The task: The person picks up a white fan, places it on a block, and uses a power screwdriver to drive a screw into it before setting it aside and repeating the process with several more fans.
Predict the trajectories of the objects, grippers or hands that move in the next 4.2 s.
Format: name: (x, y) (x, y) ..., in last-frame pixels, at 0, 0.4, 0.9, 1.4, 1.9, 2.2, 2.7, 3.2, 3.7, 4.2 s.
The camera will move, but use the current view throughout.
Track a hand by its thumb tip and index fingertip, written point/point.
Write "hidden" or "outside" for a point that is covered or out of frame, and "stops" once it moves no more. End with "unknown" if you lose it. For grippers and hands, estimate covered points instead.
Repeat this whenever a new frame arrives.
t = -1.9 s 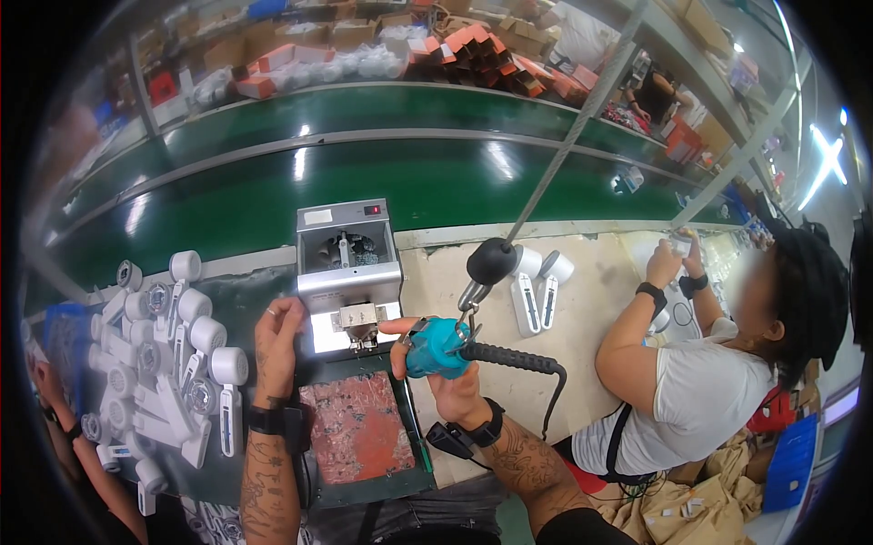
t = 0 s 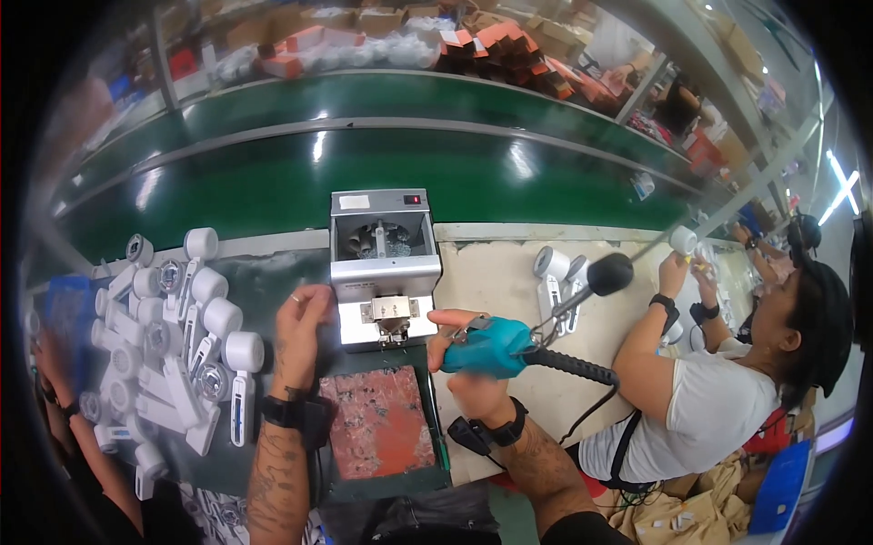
right hand: (457, 372)/(431, 313) (440, 369)/(432, 312) (437, 371)/(431, 313) (432, 372)/(426, 317) stops

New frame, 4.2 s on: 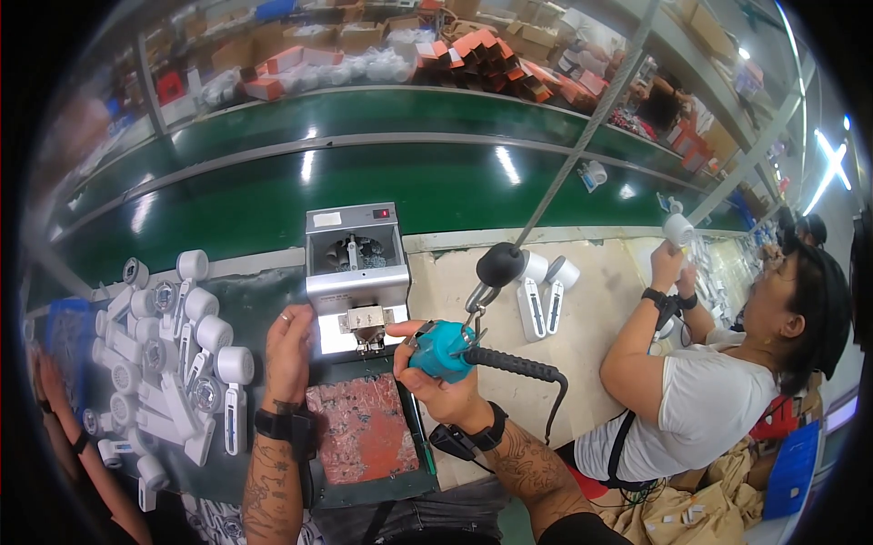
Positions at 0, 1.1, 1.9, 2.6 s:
teal power screwdriver: (442, 350) (438, 349) (507, 317) (503, 343)
left hand: (302, 311)/(307, 317) (302, 311)/(308, 315) (301, 317)/(304, 327) (304, 329)/(308, 323)
right hand: (398, 376)/(395, 325) (395, 375)/(392, 327) (463, 321)/(465, 292) (463, 353)/(461, 322)

